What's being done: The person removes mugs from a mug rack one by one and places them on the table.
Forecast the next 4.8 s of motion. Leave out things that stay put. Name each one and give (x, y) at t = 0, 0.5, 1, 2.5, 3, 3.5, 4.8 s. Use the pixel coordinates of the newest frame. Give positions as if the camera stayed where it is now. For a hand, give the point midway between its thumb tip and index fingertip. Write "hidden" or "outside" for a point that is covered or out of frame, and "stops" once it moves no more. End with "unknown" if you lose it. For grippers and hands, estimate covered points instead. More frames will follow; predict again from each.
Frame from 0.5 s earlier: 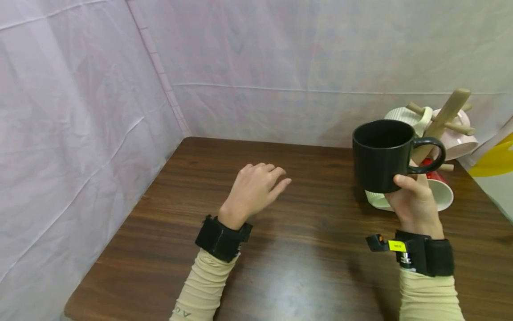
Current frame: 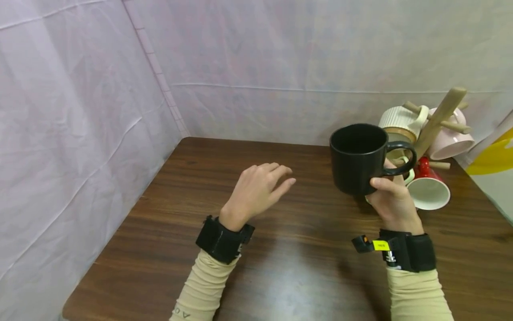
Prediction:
black mug: (359, 159) (341, 164) (321, 170) (304, 179) (295, 173) (286, 168) (261, 158)
left hand: (290, 177) (295, 174) (304, 173) (301, 175) (293, 169) (283, 163) (261, 153)
right hand: (362, 167) (347, 172) (329, 177) (327, 176) (337, 168) (339, 172) (343, 171)

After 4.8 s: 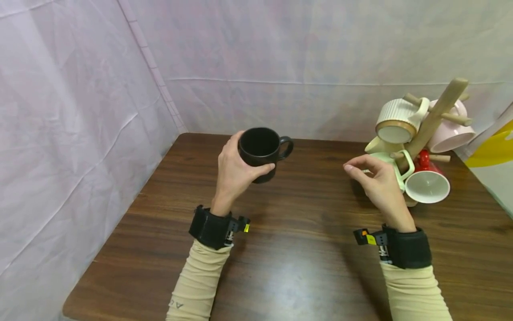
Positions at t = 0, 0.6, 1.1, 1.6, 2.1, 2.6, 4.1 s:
black mug: (260, 153) (247, 152) (239, 151) (234, 154) (233, 158) (230, 161) (227, 166)
left hand: (259, 148) (248, 147) (242, 147) (236, 150) (235, 153) (231, 157) (226, 164)

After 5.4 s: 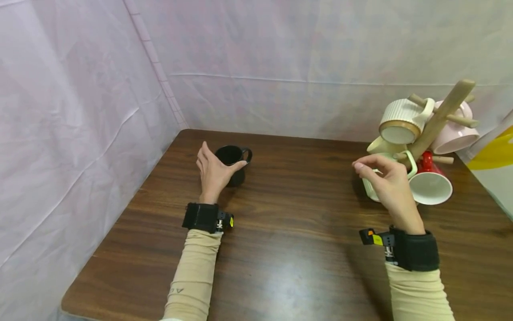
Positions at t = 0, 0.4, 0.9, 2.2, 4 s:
left hand: (224, 152) (238, 144) (253, 160) (256, 169) unknown
right hand: (352, 164) (352, 164) (357, 163) (366, 172) (416, 124)

